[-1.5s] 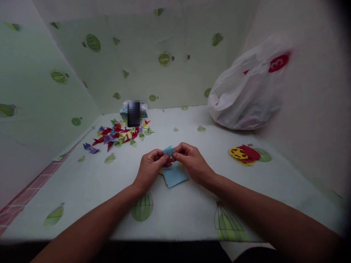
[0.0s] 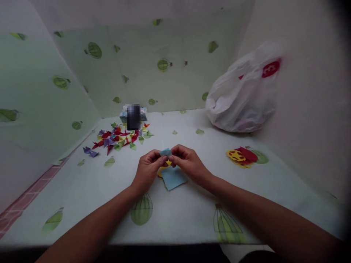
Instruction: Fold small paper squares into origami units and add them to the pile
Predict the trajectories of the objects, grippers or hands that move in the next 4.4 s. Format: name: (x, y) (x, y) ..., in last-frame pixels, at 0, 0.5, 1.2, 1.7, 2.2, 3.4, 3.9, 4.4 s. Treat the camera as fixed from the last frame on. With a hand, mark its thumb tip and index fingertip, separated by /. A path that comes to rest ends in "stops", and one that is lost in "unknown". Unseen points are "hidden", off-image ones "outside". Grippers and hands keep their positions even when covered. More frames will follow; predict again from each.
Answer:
small folded light blue paper: (166, 153) (168, 156) (169, 157) (165, 160) (170, 155) (159, 194) (159, 191) (160, 189)
left hand: (168, 157)/(167, 158) (166, 154)/(166, 157) (168, 156)/(168, 159) (169, 159)/(166, 162) (161, 150)/(166, 156) (166, 155)/(165, 167) (165, 154)/(167, 166) (162, 154)/(168, 163)
right hand: (169, 157)/(171, 159) (171, 154)/(172, 160) (171, 154)/(173, 159) (168, 158)/(172, 163) (173, 150)/(176, 156) (161, 183)/(168, 186) (161, 182)/(167, 184) (163, 179)/(168, 181)

